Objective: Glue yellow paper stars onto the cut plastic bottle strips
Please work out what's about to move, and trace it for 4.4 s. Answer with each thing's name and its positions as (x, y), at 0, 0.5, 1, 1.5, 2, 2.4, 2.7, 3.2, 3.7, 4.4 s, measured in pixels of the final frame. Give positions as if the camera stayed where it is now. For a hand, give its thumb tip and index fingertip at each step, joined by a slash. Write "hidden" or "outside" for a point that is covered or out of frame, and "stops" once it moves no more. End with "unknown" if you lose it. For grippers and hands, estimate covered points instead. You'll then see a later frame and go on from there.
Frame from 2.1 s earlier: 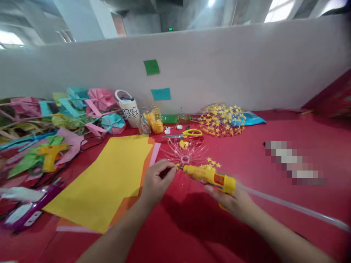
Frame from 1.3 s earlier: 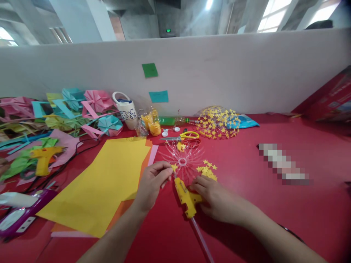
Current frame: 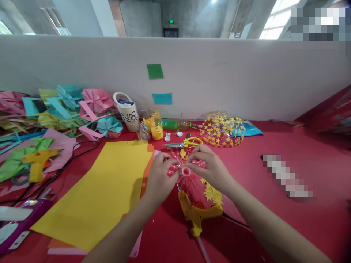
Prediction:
left hand: (178, 167)/(179, 164) (178, 167)/(179, 165) (178, 168)/(180, 166) (179, 168)/(181, 167) (178, 168)/(180, 167) (179, 168)/(180, 167) (178, 168)/(180, 167) (177, 168)/(179, 168) (178, 168)/(178, 165) (163, 160)/(159, 167)
right hand: (189, 162)/(189, 165) (186, 163)/(186, 167) (185, 162)/(186, 165) (187, 166)/(183, 166) (186, 167)/(181, 166) (186, 168)/(182, 166) (186, 168)/(181, 166) (186, 168)/(182, 164) (193, 165)/(187, 163) (216, 180)/(210, 181)

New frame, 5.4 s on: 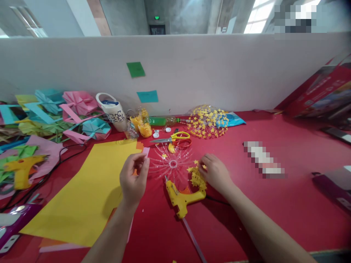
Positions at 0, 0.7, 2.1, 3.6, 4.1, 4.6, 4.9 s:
yellow hot glue gun: (180, 199) (180, 199) (190, 172) hidden (172, 203) (176, 204) (176, 204)
yellow paper star: hidden (178, 174) (161, 164) (155, 160) (157, 159) (171, 172) (173, 182)
left hand: (148, 160)/(146, 157) (176, 177)/(176, 184) (160, 166)/(160, 171) (152, 164)/(155, 167) (155, 162)/(155, 167) (168, 175)/(166, 178) (170, 183)/(171, 184)
right hand: (202, 165)/(201, 168) (184, 172)/(181, 176) (183, 181)/(181, 185) unknown

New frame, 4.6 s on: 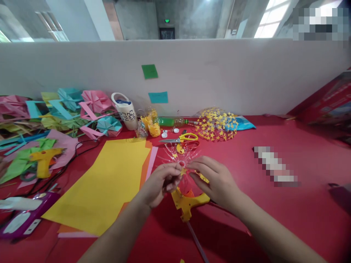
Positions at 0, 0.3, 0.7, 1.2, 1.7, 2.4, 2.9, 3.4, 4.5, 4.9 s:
yellow paper star: (183, 171) (185, 181) (186, 179) (193, 156) (182, 148) (179, 150) (179, 150) (177, 151) (182, 151) (182, 151)
left hand: (179, 174)/(178, 177) (182, 181)/(182, 183) (183, 181)/(181, 184) (170, 148)/(172, 148) (175, 153)/(179, 151) (175, 154)/(177, 152) (175, 154)/(177, 151) (174, 154)/(176, 151) (172, 153)/(174, 150) (165, 150)/(166, 148)
right hand: (194, 175)/(187, 170) (190, 181)/(187, 180) (190, 179)/(190, 179) (195, 154)/(196, 158) (186, 145)/(187, 149) (181, 149)/(181, 151) (180, 149)/(180, 150) (180, 150)/(176, 153) (191, 143)/(186, 145) (203, 160)/(197, 161)

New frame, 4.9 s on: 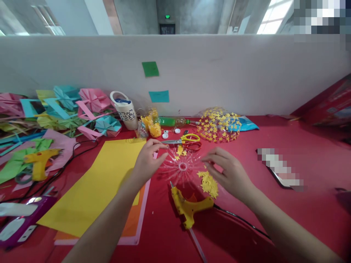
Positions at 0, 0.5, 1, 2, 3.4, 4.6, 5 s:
clear plastic bottle cut into strips: (183, 167) (183, 167) (183, 167) (181, 166) (183, 171) (186, 174) (187, 174)
left hand: (166, 153)/(168, 151) (159, 151)/(159, 155) (157, 155)/(156, 163) (163, 160)/(166, 159) (181, 172)/(185, 173) (170, 167)/(174, 167) (171, 166)/(174, 167)
right hand: (207, 164)/(201, 165) (194, 208)/(193, 208) (210, 174)/(209, 177) (183, 168)/(182, 166) (187, 171)/(186, 171) (197, 169)/(194, 168) (194, 177)/(189, 169)

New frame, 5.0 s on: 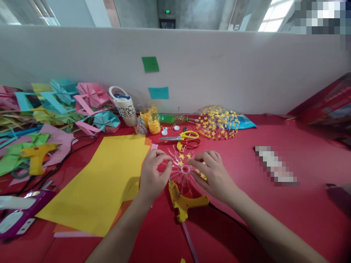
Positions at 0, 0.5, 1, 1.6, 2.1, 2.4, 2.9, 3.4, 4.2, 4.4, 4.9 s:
clear plastic bottle cut into strips: (185, 169) (186, 169) (185, 169) (179, 165) stops
left hand: (170, 161)/(173, 162) (168, 160)/(171, 161) (168, 159)/(167, 152) (166, 155)/(165, 150) (162, 154)/(162, 151) (160, 152)/(159, 148) (164, 146)/(160, 138) (159, 148)/(156, 143) (200, 182)/(201, 183) (194, 181)/(196, 184) (194, 182)/(195, 188)
right hand: (193, 171)/(188, 164) (195, 173)/(194, 173) (205, 178)/(205, 168) (194, 167)/(192, 166) (211, 165)/(212, 164) (205, 174)/(205, 175) (207, 172)/(206, 173) (213, 176)/(211, 178) (208, 180)/(200, 179) (202, 180)/(195, 178) (200, 181)/(195, 183)

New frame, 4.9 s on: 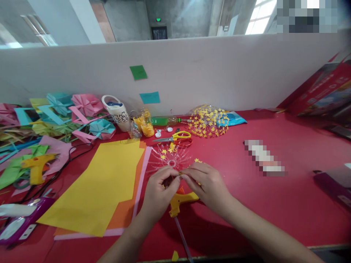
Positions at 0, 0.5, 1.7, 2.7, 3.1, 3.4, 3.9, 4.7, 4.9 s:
yellow hot glue gun: (175, 202) (171, 197) (195, 170) (195, 171) (192, 182) (169, 209) (173, 202) stops
yellow paper star: (180, 175) (157, 161) (164, 163) (165, 162) (157, 160) (154, 160) (169, 169) (186, 154) (181, 154)
left hand: (180, 177)/(181, 183) (156, 164)/(155, 168) (162, 164)/(163, 169) (162, 164)/(162, 169) (154, 163)/(156, 167) (152, 162)/(152, 167) (166, 172)/(166, 174) (172, 162)/(174, 162) (178, 160)/(176, 160)
right hand: (184, 175)/(181, 178) (185, 203)/(179, 197) (190, 180)/(188, 183) (189, 181)/(183, 175) (187, 192)/(194, 192) (187, 212)/(175, 204) (184, 176)/(179, 173) (189, 154)/(188, 156) (185, 153)/(186, 155)

